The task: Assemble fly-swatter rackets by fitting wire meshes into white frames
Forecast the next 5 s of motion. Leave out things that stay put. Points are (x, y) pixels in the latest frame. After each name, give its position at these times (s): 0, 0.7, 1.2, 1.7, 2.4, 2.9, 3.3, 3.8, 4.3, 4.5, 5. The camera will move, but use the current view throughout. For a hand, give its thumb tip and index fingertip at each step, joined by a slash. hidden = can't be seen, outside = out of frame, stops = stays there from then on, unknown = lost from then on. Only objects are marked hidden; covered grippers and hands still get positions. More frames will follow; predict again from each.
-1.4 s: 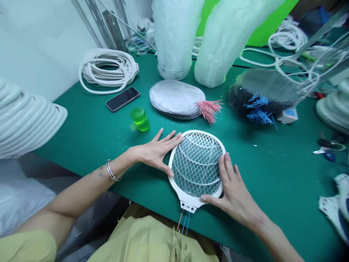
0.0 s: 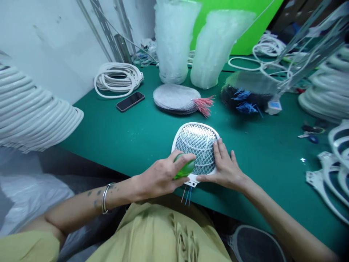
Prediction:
small green glue bottle: (184, 166) (183, 160) (172, 146) (176, 121) (215, 113) (231, 112) (216, 115) (225, 160) (203, 161) (205, 168) (191, 159)
left hand: (189, 176)/(196, 154) (189, 168)/(193, 146) (179, 152)/(181, 133) (184, 128)/(183, 111) (216, 119)/(223, 100) (234, 125)/(242, 107) (227, 129)/(227, 105) (231, 175)/(243, 156) (210, 182)/(219, 158) (207, 184)/(217, 162) (198, 178)/(201, 153)
right hand: (197, 175)/(216, 140) (196, 175)/(215, 140) (197, 176)/(216, 140) (196, 176)/(216, 140) (197, 180)/(215, 142) (196, 179)/(214, 143) (218, 152)/(219, 131) (223, 151)/(216, 135) (217, 157)/(216, 137) (217, 157)/(216, 138) (203, 172)/(203, 149)

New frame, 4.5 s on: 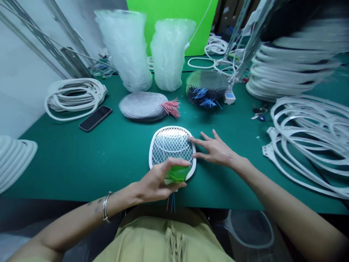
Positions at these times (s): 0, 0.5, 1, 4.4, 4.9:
small green glue bottle: (177, 172) (163, 167) (154, 179) hidden hidden
left hand: (181, 188)/(185, 165) (172, 185)/(169, 160) (162, 191)/(156, 170) (80, 85)/(78, 81) (85, 80)/(83, 75)
right hand: (192, 154)/(188, 137) (181, 174)/(176, 152) (179, 175)/(175, 154) unknown

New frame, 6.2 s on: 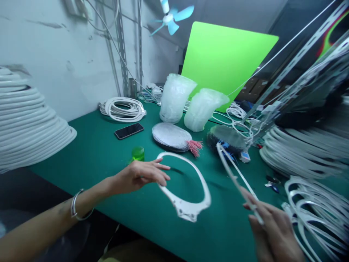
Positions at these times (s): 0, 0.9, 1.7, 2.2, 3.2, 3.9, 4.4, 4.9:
white oval racket frame: (183, 182) (158, 183) stops
white oval racket frame: (239, 180) (203, 196) stops
oval wire mesh with blue lead: hidden hidden hidden (233, 134) (238, 198) (208, 191) (205, 194) (208, 194)
left hand: (159, 180)/(168, 185) (167, 216)/(180, 201) (231, 131)/(224, 136) (225, 132)/(223, 134) (204, 214)/(197, 183) (194, 179)/(188, 167) (187, 173)/(186, 170) (190, 176)/(192, 179)
right hand: (249, 217)/(246, 192) (194, 229)/(184, 208) (228, 204)/(222, 194) (249, 182)/(244, 176) (244, 212)/(241, 206) (217, 206)/(214, 201) (212, 204)/(210, 204) (213, 204)/(211, 205)

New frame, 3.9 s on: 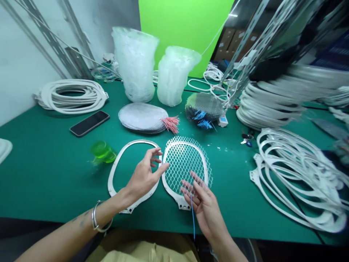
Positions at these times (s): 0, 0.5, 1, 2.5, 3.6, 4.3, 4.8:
left hand: (167, 162)/(161, 150) (160, 158)/(160, 153) (164, 159)/(168, 161) (180, 177)/(182, 158) (183, 214)/(186, 220) (174, 183)/(181, 165) (187, 151)/(195, 145)
right hand: (195, 180)/(194, 173) (191, 179)/(192, 176) (192, 178)/(193, 177) (180, 186)/(175, 167) (181, 197)/(177, 167) (185, 189)/(177, 169) (178, 48)/(182, 47)

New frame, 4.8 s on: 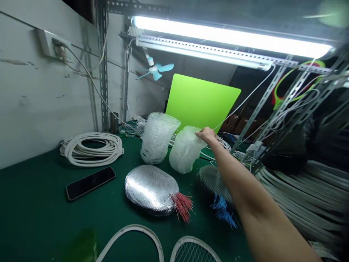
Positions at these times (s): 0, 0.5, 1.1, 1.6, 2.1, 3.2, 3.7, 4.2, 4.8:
translucent ribbed plastic spacer: (194, 132) (204, 139) outside outside outside outside outside outside outside
left hand: outside/(214, 254) outside (196, 239)/(196, 240) (196, 240)/(196, 242) (196, 239)/(196, 243) (196, 240)/(196, 242) (196, 249)/(200, 248) outside outside
right hand: (196, 131)/(199, 131) (208, 148)/(208, 152) outside outside outside outside (208, 259)/(203, 250) outside outside

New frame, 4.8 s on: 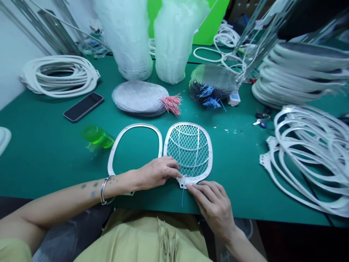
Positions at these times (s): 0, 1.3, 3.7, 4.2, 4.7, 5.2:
white oval racket frame: (135, 155) (135, 155) (135, 155) (135, 155) (162, 164) (156, 160)
translucent ribbed plastic spacer: (188, 151) (187, 149) (218, 174) stops
oval wire mesh with blue lead: hidden hidden (222, 66) (239, 50) (195, 149) (164, 159)
left hand: (171, 172)/(183, 178) (175, 185)/(181, 178) (210, 69)/(208, 77) (189, 120)/(186, 124) (161, 200)/(154, 155) (123, 162)/(126, 152)
right hand: (197, 192)/(187, 185) (189, 177)/(195, 181) (257, 105)/(242, 114) (245, 47)/(240, 51) (203, 174)/(206, 163) (165, 171)/(173, 165)

